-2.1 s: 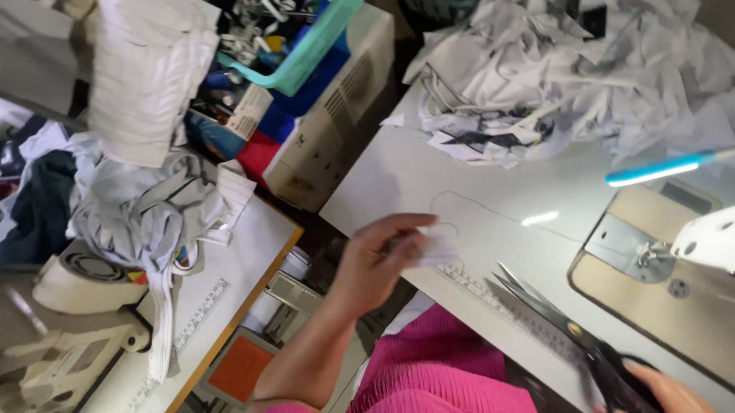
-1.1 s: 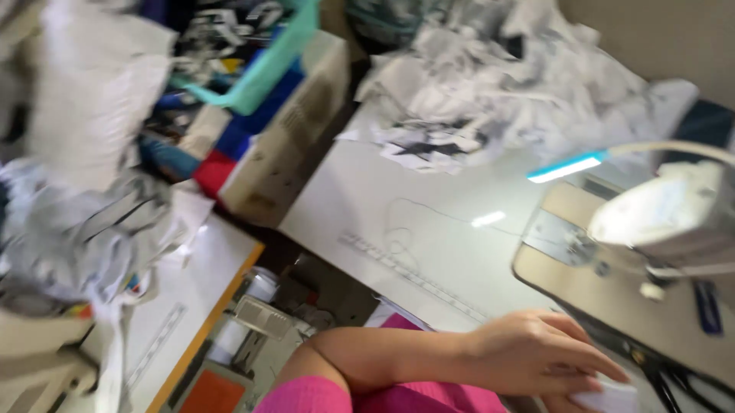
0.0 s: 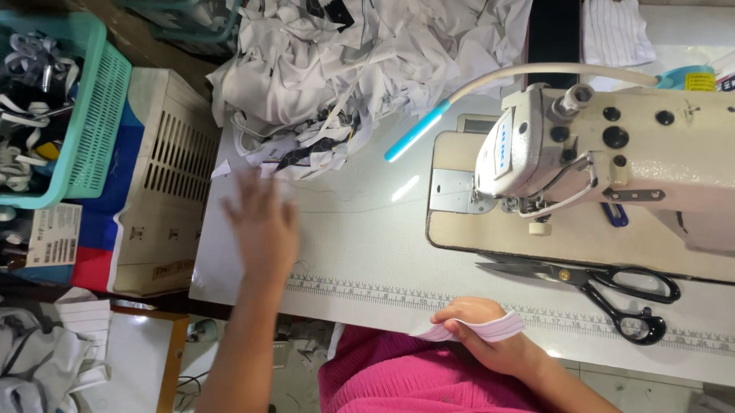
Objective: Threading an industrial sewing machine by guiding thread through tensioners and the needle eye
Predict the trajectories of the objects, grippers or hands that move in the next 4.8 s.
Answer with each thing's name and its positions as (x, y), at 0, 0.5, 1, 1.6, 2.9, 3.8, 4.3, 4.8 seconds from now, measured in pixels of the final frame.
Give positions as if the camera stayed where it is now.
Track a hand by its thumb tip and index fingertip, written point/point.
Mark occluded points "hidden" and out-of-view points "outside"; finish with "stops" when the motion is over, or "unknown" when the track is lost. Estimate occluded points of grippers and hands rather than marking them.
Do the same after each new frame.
white fabric strip: (480, 329) (476, 329) (462, 325) (505, 289) (476, 245) (300, 121) (299, 119) (283, 117)
left hand: (297, 202)/(286, 173) (332, 235)/(337, 197) (185, 260)/(168, 240) (413, 299)/(412, 308) (374, 227)/(371, 232) (372, 152)/(364, 119) (368, 156)/(363, 124) (364, 147)/(360, 117)
right hand: (452, 324)/(436, 323) (450, 325)/(436, 322) (443, 320)/(429, 317) (589, 269)/(595, 268) (588, 303)/(572, 304) unknown

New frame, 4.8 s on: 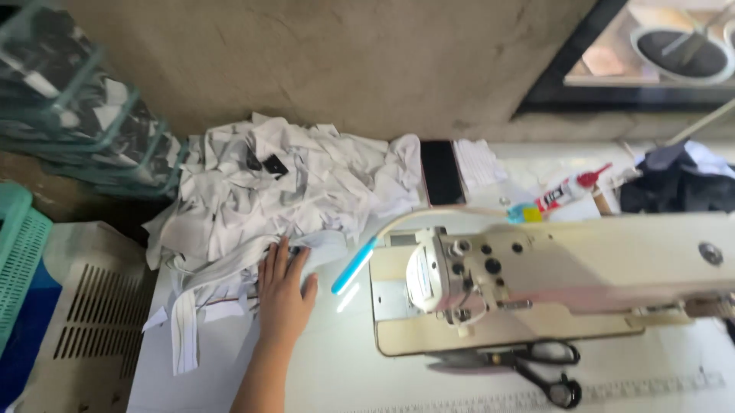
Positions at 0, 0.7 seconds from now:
white fabric strip: (235, 262) (275, 244)
small white spool tube: outside (707, 352)

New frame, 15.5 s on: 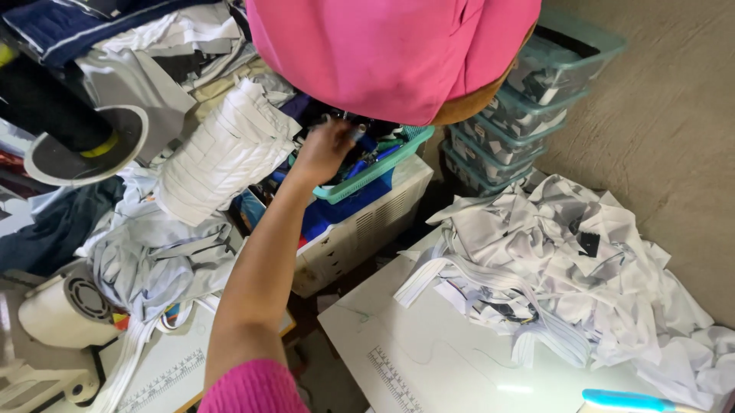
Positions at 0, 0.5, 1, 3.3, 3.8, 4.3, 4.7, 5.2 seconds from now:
light blue thread spool: (357, 133) (453, 226) (461, 344) hidden hidden outside outside outside
blue gooseneck lamp: (626, 400) (626, 400) (626, 400) (626, 400) (626, 400) (626, 400) (626, 400) (671, 366)
left hand: (352, 141)/(353, 130) (456, 240)/(457, 209) (450, 358)/(461, 331) (347, 137)/(334, 142) (421, 246)/(425, 229) outside outside outside

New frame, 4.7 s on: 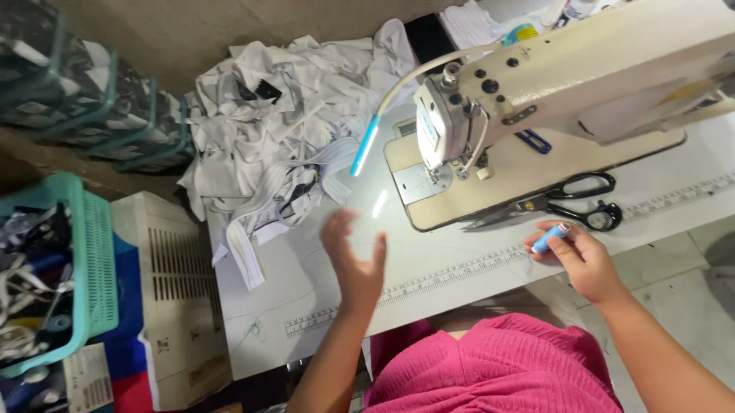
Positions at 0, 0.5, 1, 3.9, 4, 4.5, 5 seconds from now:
light blue thread spool: (550, 239) (540, 240) (549, 236) outside outside outside outside
blue gooseneck lamp: (364, 147) (331, 110) (302, 122) hidden hidden hidden hidden
left hand: (384, 233)/(361, 217) (349, 118)/(334, 99) (459, 268)/(455, 239) outside outside outside outside
right hand: (553, 238)/(539, 230) (542, 240)/(530, 229) (548, 238)/(536, 227) outside outside outside outside

